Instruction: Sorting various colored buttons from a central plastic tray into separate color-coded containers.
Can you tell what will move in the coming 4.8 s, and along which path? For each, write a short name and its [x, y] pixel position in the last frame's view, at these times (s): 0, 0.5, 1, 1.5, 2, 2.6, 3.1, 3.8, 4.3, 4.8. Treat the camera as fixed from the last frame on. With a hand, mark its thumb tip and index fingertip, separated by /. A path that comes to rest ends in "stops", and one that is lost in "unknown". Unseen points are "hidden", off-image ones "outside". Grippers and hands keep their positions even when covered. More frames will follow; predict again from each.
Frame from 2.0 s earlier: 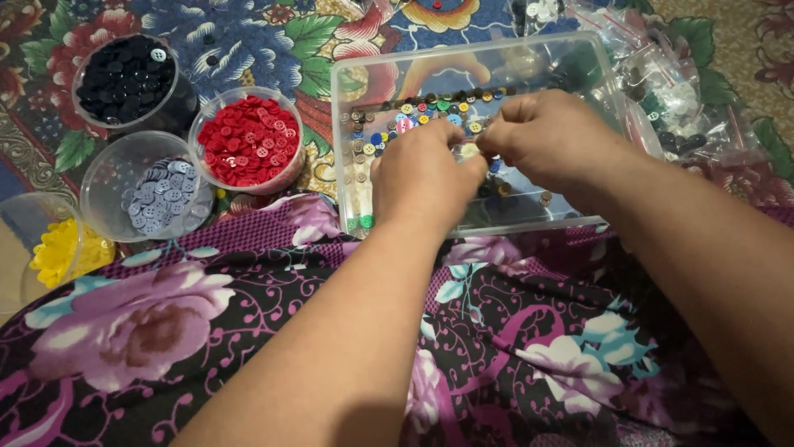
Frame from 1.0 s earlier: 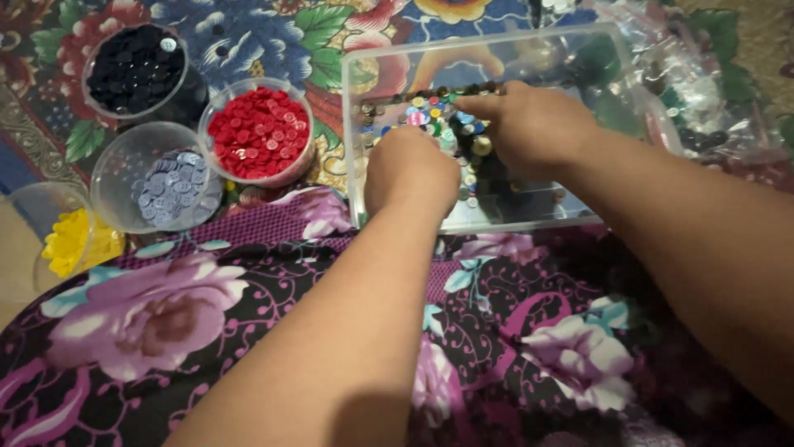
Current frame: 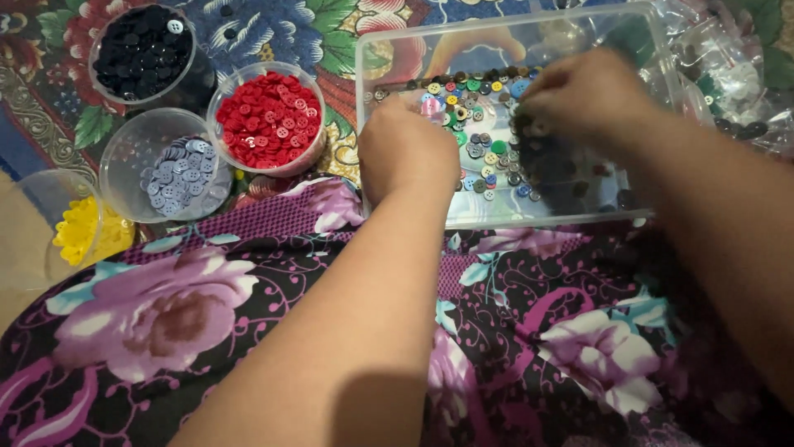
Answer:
small clear zip bag: [428, 109] [450, 116] [436, 121] [437, 122] [436, 123] [436, 117] [435, 113] [442, 119] [443, 120] [435, 111]
left hand: [423, 134]/[425, 106] [442, 142]/[447, 122] [439, 159]/[433, 156] [446, 161]/[439, 156] [446, 166]/[442, 159] [438, 136]/[435, 129] [438, 148]/[438, 132] [440, 147]/[441, 135] [444, 144]/[440, 132] [439, 142]/[445, 138]
right hand: [534, 108]/[529, 103] [536, 87]/[550, 101] [498, 125]/[464, 113] [492, 117]/[466, 101] [478, 119]/[475, 100] [476, 82]/[493, 86] [455, 100]/[456, 107] [486, 117]/[491, 113] [486, 124]/[490, 112] [457, 104]/[461, 111]

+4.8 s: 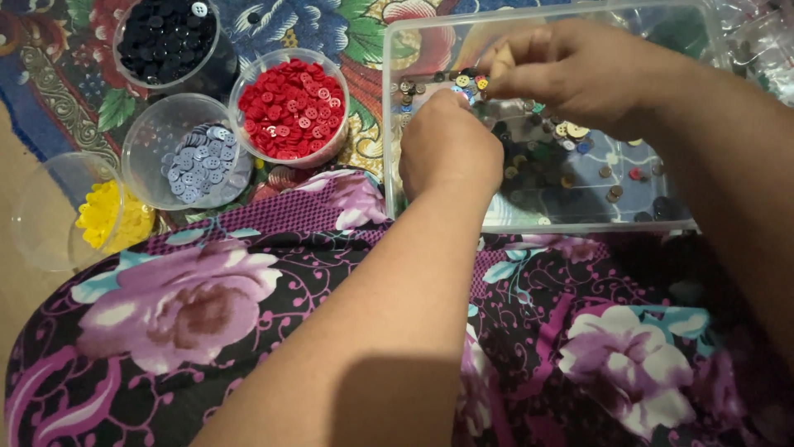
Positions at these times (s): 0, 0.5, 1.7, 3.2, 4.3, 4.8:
left hand: [469, 133]/[475, 128] [471, 128]/[470, 116] [467, 133]/[472, 122] [467, 147]/[464, 143] [482, 154]/[468, 132] [470, 133]/[464, 129]
right hand: [491, 91]/[495, 99] [558, 108]/[555, 88] [515, 110]/[509, 106] [513, 94]/[490, 83] [496, 108]/[479, 97] [493, 88]/[484, 91]

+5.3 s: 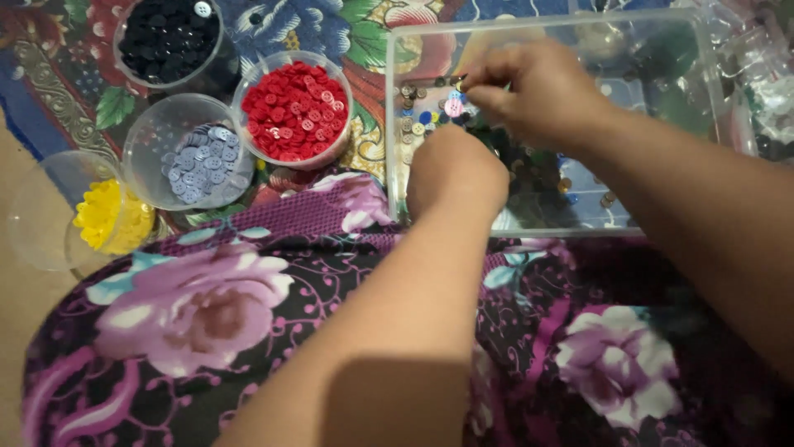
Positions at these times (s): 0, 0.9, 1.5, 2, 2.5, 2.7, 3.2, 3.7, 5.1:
small clear zip bag: [466, 127] [447, 110] [447, 130] [456, 133] [464, 136] [470, 111] [482, 104] [492, 121] [467, 104]
left hand: [484, 173]/[471, 163] [446, 126]/[439, 118] [444, 157]/[444, 151] [442, 154]/[443, 149] [453, 156]/[454, 147] [456, 125]/[461, 113] [472, 122]/[473, 81] [484, 156]/[488, 120] [457, 118]/[452, 95]
right hand: [476, 96]/[473, 95] [449, 72]/[459, 78] [435, 92]/[436, 86] [408, 99]/[409, 98] [458, 113]/[473, 126] [492, 63]/[501, 83] [513, 70]/[511, 84] [506, 131]/[513, 136] [506, 78]/[500, 84]

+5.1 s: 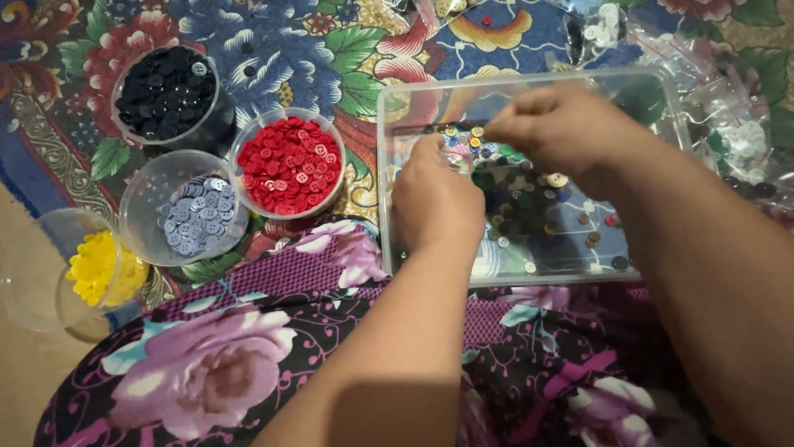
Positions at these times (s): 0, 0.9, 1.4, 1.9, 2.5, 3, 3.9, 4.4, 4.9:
small clear zip bag: [457, 154] [458, 162] [458, 160] [465, 162] [462, 161] [450, 160] [447, 163] [458, 168] [484, 188]
left hand: [447, 168]/[442, 145] [454, 174]/[452, 163] [440, 170]/[444, 154] [452, 177]/[453, 147] [466, 174]/[447, 153] [440, 177]/[436, 158] [446, 179]/[439, 170] [442, 181]/[445, 161] [488, 218]/[495, 206]
right hand: [492, 132]/[486, 136] [458, 130]/[465, 132] [488, 149]/[492, 157] [503, 136]/[505, 149] [469, 126]/[477, 129] [458, 128]/[466, 142] [447, 137]/[448, 134] [508, 149]/[516, 159] [489, 201]/[506, 217]

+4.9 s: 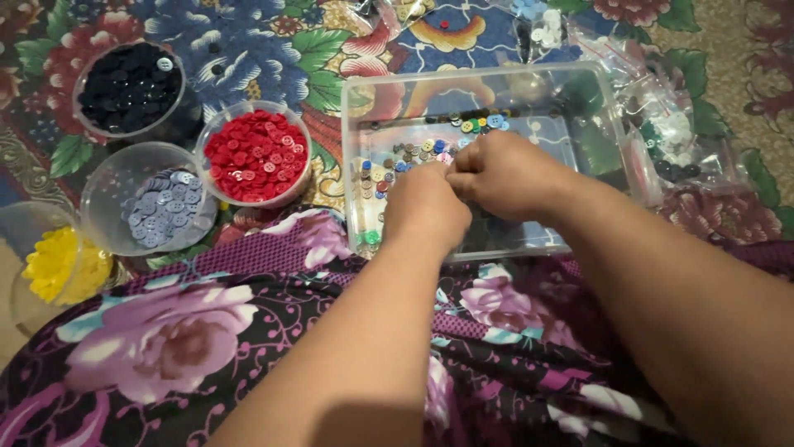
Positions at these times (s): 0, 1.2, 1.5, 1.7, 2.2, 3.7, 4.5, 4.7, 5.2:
small clear zip bag: [444, 171] [416, 160] [430, 157] [448, 167] [509, 185] [478, 166] [490, 158] stops
left hand: [448, 199]/[455, 189] [409, 173]/[409, 173] [416, 174]/[430, 165] [435, 194]/[443, 172] [397, 169]/[405, 166] [473, 149]/[473, 149] [397, 152]/[405, 147] [414, 168]/[411, 161] [421, 157]/[421, 162]
right hand: [448, 183]/[465, 198] [434, 149]/[437, 154] [426, 171]/[425, 182] [451, 184]/[459, 195] [530, 185]/[525, 175] [503, 164]/[497, 152] [512, 146]/[510, 139] stops

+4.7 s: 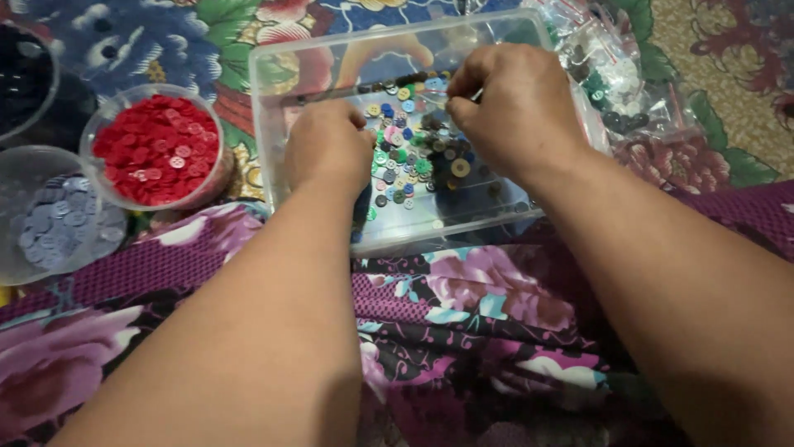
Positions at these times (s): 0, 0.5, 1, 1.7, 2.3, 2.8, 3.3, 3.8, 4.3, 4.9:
small clear zip bag: [434, 122] [433, 124] [434, 113] [436, 106] [435, 108] [434, 113] [431, 126] [426, 99] [396, 74] [342, 151]
left hand: [364, 140]/[360, 132] [370, 126]/[371, 132] [368, 125]/[381, 118] [364, 121]/[368, 112] [382, 129]/[395, 113] [400, 65]/[403, 65] [418, 113]/[418, 118] [388, 100]/[405, 66] [411, 103]/[372, 64] [353, 179]/[337, 154]
right hand: [461, 102]/[457, 95] [460, 106]/[458, 97] [464, 104]/[463, 95] [465, 96]/[461, 88] [462, 98]/[461, 87] [458, 104]/[454, 94] [450, 117]/[449, 109] [457, 93]/[455, 84] [432, 89]/[418, 82] [446, 161]/[432, 142]

